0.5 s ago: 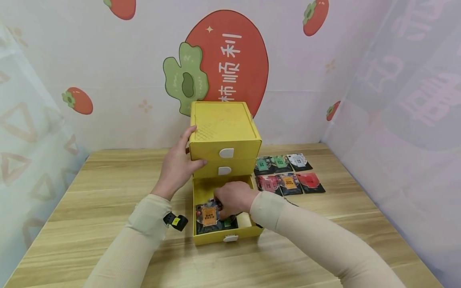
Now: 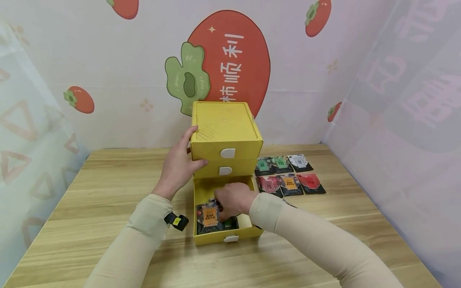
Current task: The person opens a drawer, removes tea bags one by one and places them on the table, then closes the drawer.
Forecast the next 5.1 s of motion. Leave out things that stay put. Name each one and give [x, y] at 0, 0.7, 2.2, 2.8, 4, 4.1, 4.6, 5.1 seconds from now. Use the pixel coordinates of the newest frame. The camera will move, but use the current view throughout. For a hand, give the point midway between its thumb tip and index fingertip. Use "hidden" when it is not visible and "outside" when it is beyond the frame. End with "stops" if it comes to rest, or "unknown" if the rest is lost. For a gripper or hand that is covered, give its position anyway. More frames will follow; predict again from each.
orange-label tea bag: [210, 218] [210, 222] [216, 212] [226, 196] [283, 194] [284, 200] [280, 211] [278, 214]
right hand: [217, 214] [216, 214] [217, 208] [226, 192] [285, 190] [287, 195] [283, 206] [281, 211]

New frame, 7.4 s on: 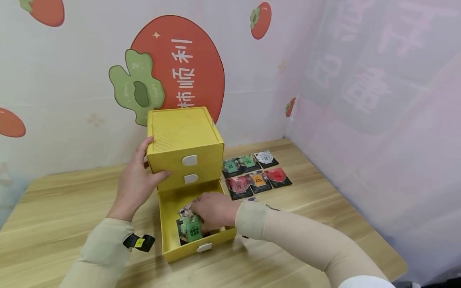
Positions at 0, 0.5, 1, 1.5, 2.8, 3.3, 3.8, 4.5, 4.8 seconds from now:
green-label tea bag: [192, 229] [211, 195] [273, 192] [272, 201] [269, 203] [266, 199] stops
right hand: [195, 229] [216, 197] [274, 190] [276, 199] [263, 202] [260, 194] [215, 194] [194, 214] [193, 214]

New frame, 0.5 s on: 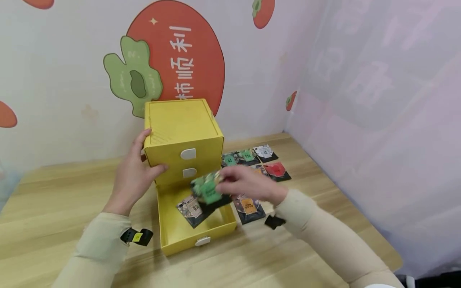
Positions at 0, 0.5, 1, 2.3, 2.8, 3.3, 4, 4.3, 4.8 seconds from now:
green-label tea bag: [210, 191] [273, 188] [272, 196] [269, 200] [266, 195] stops
right hand: [215, 193] [274, 186] [275, 195] [263, 197] [259, 190] [214, 190] [192, 210] stops

